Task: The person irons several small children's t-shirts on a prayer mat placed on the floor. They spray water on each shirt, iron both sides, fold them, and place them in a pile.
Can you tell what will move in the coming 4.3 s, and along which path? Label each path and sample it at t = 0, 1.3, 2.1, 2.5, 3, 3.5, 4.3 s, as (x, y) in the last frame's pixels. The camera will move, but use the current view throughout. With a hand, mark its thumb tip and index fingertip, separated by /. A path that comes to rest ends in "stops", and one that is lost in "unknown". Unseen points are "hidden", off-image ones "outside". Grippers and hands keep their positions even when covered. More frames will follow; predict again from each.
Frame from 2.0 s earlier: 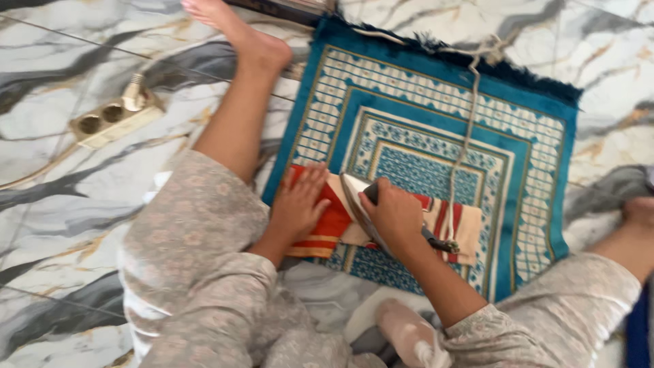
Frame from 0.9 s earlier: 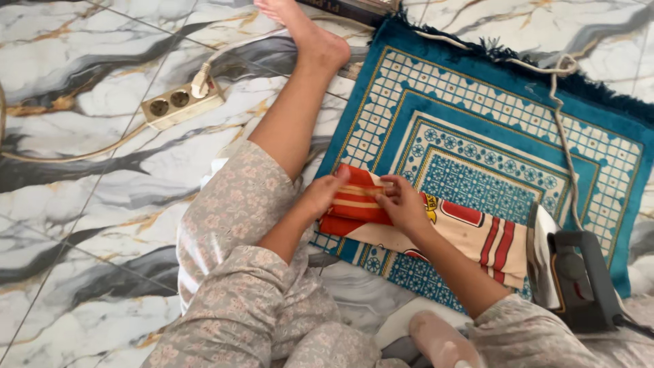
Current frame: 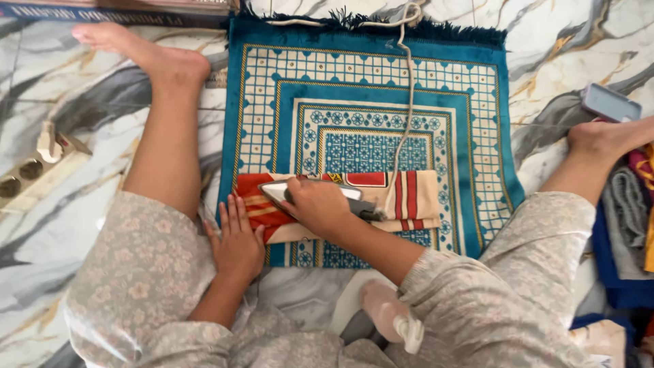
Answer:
black electric iron: (322, 200) (479, 158) (479, 158) (479, 158) (479, 158) (488, 150) (359, 167)
cream and red basketball shirt: (337, 206) (258, 201) (232, 220) (262, 186) (335, 185) (328, 174) (309, 193)
left hand: (261, 226)/(237, 199) (245, 159)/(277, 160) (282, 210)/(259, 178) (257, 162)/(268, 146) (303, 155)/(294, 154) (303, 174)/(285, 160) (376, 272)/(360, 229)
right hand: (279, 201)/(294, 188) (330, 197)/(331, 165) (316, 199)/(320, 169) (329, 230)/(302, 214) (382, 194)/(392, 180) (462, 135)/(487, 127) (307, 165)/(329, 154)

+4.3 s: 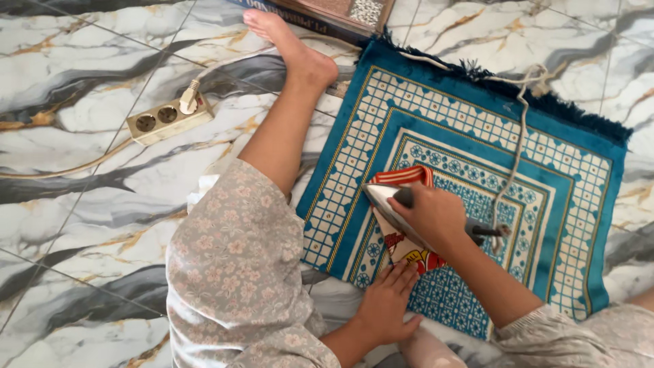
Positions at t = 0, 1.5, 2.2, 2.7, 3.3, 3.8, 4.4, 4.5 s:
black electric iron: (419, 215) (431, 138) stops
cream and red basketball shirt: (407, 227) outside outside outside outside hidden hidden hidden
beige garment: hidden hidden hidden hidden outside outside outside (388, 226)
left hand: (419, 319)/(413, 273) outside outside outside outside unknown
right hand: (387, 200)/(408, 196) outside outside outside outside unknown

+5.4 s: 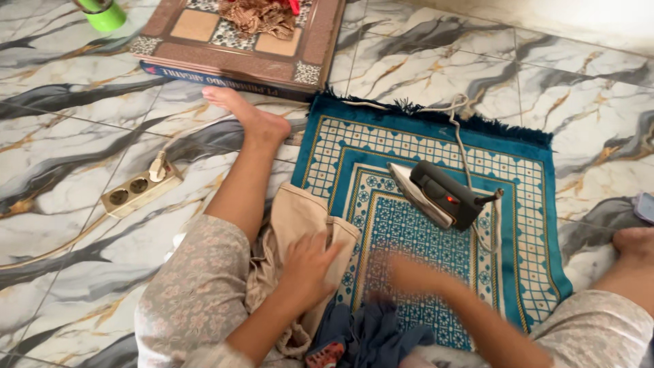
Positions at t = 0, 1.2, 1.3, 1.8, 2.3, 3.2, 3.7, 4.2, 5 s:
blue t-shirt with sneaker print: (366, 335) (416, 276) (428, 261) (387, 180) (370, 180) (355, 181) (395, 197) (416, 35) (367, 218)
beige garment: (296, 261) (254, 275) stops
left hand: (330, 281)/(335, 246) (375, 285)/(379, 261) (358, 273)/(365, 240) (311, 170)/(276, 135) (345, 222)/(342, 223) (300, 229)/(291, 224) (269, 66)/(258, 49) outside (289, 307)/(292, 292)
right hand: (373, 296)/(364, 272) (504, 269)/(486, 269) (568, 283)/(555, 285) (463, 153)/(477, 139) (413, 236)/(436, 222) (438, 213)/(434, 206) (553, 164)/(559, 130) (579, 57)/(593, 26) (438, 297)/(431, 290)

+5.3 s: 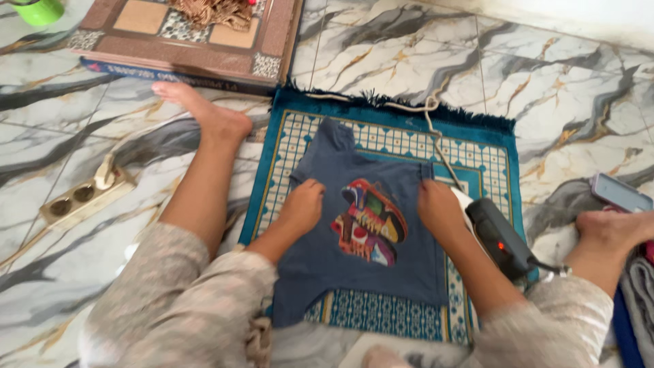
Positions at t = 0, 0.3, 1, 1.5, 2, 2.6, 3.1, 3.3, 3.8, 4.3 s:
blue t-shirt with sneaker print: (363, 227) (372, 221) (364, 222) (356, 227) (345, 233) (346, 232) (349, 235) stops
pink spray bottle: (383, 359) (384, 364) outside outside (347, 345) outside outside outside outside outside
left hand: (320, 195)/(324, 191) (343, 168)/(336, 142) (333, 163)/(327, 141) (287, 240)/(274, 231) (292, 329)/(294, 299) (279, 303)/(284, 286) (286, 313)/(289, 296) (292, 310)/(286, 297) (308, 356)/(286, 308) outside/(309, 362)
right hand: (422, 188)/(423, 188) (435, 159)/(436, 156) (392, 194)/(401, 170) (390, 363)/(386, 328) (343, 303)/(348, 285) (329, 345)/(334, 315) (367, 334)/(375, 302) (366, 329)/(374, 301) (352, 342)/(349, 319) (296, 331)/(318, 329)

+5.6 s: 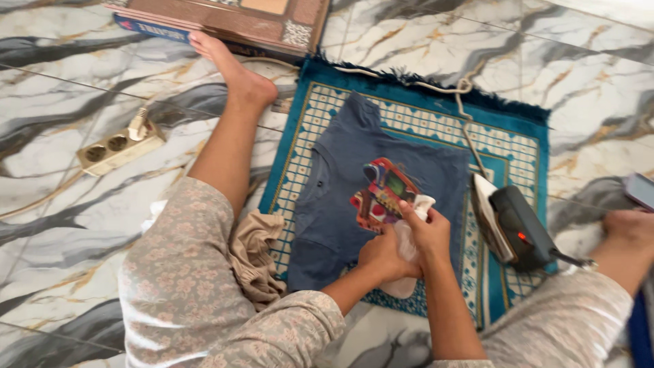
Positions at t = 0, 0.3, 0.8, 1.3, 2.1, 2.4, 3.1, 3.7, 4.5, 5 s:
black electric iron: (513, 227) (513, 227) (513, 227) (513, 227) (503, 210) (512, 208) (351, 252) (475, 225) (434, 184) (404, 149)
blue t-shirt with sneaker print: (376, 199) (376, 199) (376, 199) (376, 199) (376, 199) (382, 189) (380, 194) (388, 197) (399, 179) (388, 177)
pink spray bottle: (407, 245) (424, 278) (415, 308) (412, 292) (391, 342) stops
left hand: (424, 277)/(387, 230) (434, 315)/(406, 268) (425, 350)/(398, 294) (419, 328)/(407, 279) (369, 343)/(392, 318) (297, 198)/(290, 191) (297, 198)/(290, 199) (327, 154)/(326, 143) (329, 134)/(328, 128) (323, 134)/(322, 129)
right hand: (403, 204)/(407, 207) (420, 242)/(427, 240) (415, 275)/(419, 264) (419, 256)/(420, 253) (497, 193)/(528, 177) (497, 170)/(516, 181) (325, 251)/(343, 239) (468, 198)/(475, 205) (415, 180)/(434, 175) (381, 134)/(401, 131)

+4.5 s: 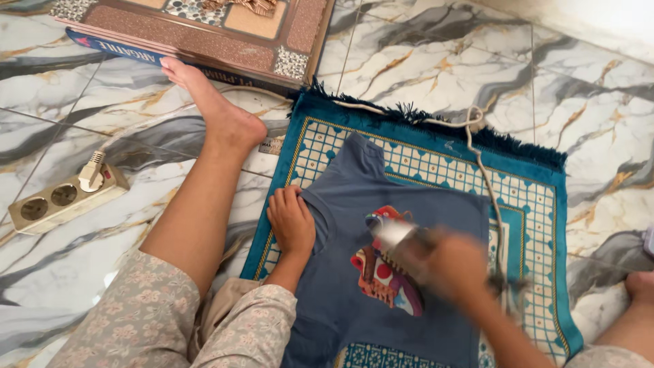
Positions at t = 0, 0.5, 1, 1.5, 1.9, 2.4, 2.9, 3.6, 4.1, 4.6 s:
black electric iron: (429, 258) (393, 213) (359, 193) (443, 335) (506, 274) (505, 269) (503, 271) (514, 273) (383, 269) (373, 272)
blue t-shirt with sneaker print: (388, 261) (378, 259) (373, 253) (374, 273) (375, 258) (371, 285) (364, 332) (368, 315) (356, 324) (356, 339)
left hand: (302, 198)/(300, 191) (294, 198)/(293, 192) (291, 201)/(291, 195) (326, 192)/(308, 167) (295, 329)/(273, 311) outside/(253, 359) (294, 250)/(298, 241) (334, 238)/(330, 196) (288, 258)/(275, 247) (285, 269)/(274, 255)
right hand: (407, 256)/(429, 246) (365, 200)/(390, 193) (332, 171)/(355, 168) (422, 321)/(448, 322) (484, 282)/(511, 272) outside (499, 253)/(527, 242) (432, 208)/(441, 194) (357, 248)/(369, 240) (357, 245)/(378, 241)

